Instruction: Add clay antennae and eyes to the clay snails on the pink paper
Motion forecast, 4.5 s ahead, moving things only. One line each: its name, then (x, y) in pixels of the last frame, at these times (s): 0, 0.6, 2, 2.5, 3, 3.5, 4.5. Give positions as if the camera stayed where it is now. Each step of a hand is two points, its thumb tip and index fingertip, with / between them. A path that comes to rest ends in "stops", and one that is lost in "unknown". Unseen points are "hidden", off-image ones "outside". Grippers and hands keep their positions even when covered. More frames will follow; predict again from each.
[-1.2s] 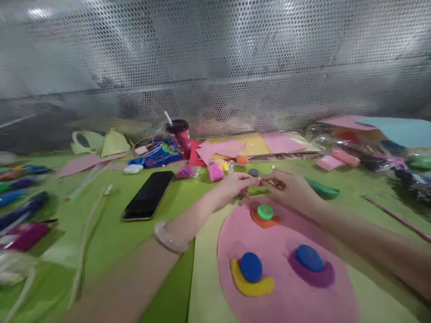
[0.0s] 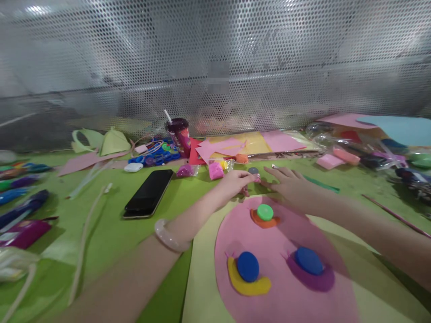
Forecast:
right hand: (273, 192)/(261, 183) (272, 190)/(266, 186) (254, 198)/(255, 205) (259, 199)/(264, 210) unknown

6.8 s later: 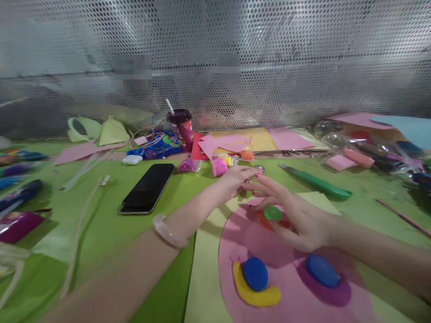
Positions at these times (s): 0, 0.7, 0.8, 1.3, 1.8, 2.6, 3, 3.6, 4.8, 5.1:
tiny pink clay scrap: (259, 171) (261, 172) (261, 172) (273, 180) hidden hidden hidden hidden hidden hidden
left hand: (262, 168)/(261, 175) (261, 172)/(262, 176) (261, 173)/(262, 176) (275, 177)/(265, 191) (254, 171)/(264, 159) (266, 173)/(264, 176) (267, 174)/(266, 176) (263, 166)/(258, 177) (270, 184)/(263, 179) (262, 165)/(262, 178)
right hand: (275, 221)/(255, 179) (282, 209)/(273, 173) (287, 194)/(281, 165) (271, 186)/(263, 182) (291, 175)/(277, 171) (281, 179)/(274, 183) (289, 178)/(273, 173) (281, 181)/(281, 193) (278, 186)/(280, 186) (285, 174)/(282, 186)

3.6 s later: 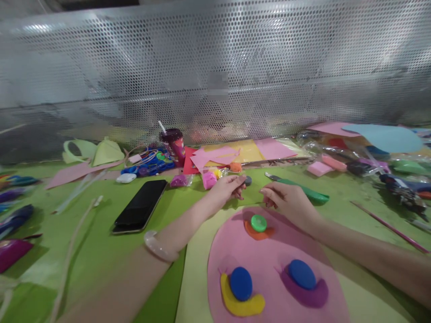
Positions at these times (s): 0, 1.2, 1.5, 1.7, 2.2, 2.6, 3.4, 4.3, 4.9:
pink clay in plastic wrapper: (209, 179) (209, 179) (209, 179) (209, 179) (209, 179) (209, 179) (209, 179) (261, 181) (256, 176)
left hand: (246, 177)/(244, 187) (254, 193)/(248, 189) (245, 176)/(247, 188) (252, 187)/(249, 188) (250, 186)/(250, 188) (252, 189)/(250, 187) (203, 156)/(207, 155) (259, 182)/(258, 184) (265, 191)/(261, 194)
right hand: (263, 189)/(265, 201) (262, 194)/(264, 194) (265, 183)/(265, 194) (264, 186)/(265, 190) (268, 184)/(260, 185) (266, 188)/(261, 190) (269, 184)/(259, 185) (267, 181)/(270, 196) (267, 187)/(273, 196)

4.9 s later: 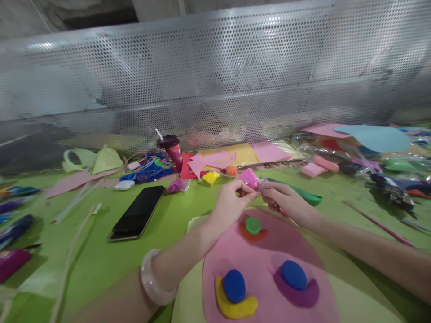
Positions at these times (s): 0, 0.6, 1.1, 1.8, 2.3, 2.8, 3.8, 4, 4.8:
pink clay in plastic wrapper: (249, 179) (254, 184) (259, 192) (252, 194) (252, 193) (250, 193) (228, 180) (226, 180) (221, 183)
small pink clay lump: hidden hidden hidden hidden hidden hidden (267, 181) (263, 183) (255, 192)
left hand: (258, 193)/(254, 196) (257, 191)/(258, 199) (253, 195)/(252, 194) (255, 197)/(254, 186) (256, 199)/(254, 185) (253, 198)/(254, 182) (230, 184)/(230, 174) (224, 195)/(231, 173) (255, 195)/(256, 194)
right hand: (260, 190)/(266, 198) (262, 198)/(264, 208) (267, 197)/(275, 205) (280, 187)/(265, 178) (263, 198)/(254, 197) (265, 194)/(254, 189) (265, 181)/(266, 166) (263, 185)/(262, 166) (262, 190)/(262, 166)

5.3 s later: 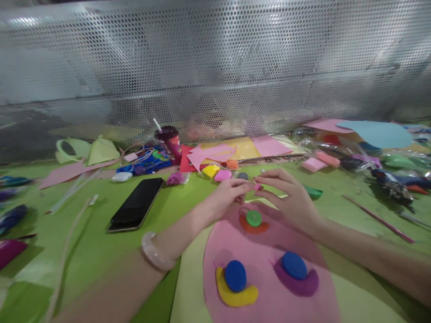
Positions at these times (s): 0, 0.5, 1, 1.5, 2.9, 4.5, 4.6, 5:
right hand: (259, 189)/(254, 182) (259, 190)/(254, 187) (262, 189)/(255, 191) (264, 187)/(258, 191) (265, 180)/(263, 182) unknown

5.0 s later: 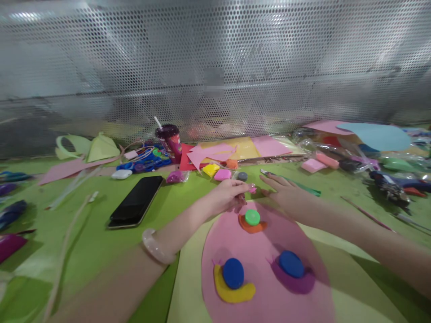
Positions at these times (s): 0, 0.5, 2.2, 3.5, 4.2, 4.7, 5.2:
thin pink stick: hidden hidden (302, 219) (302, 219) (302, 219) (287, 214) (262, 182)

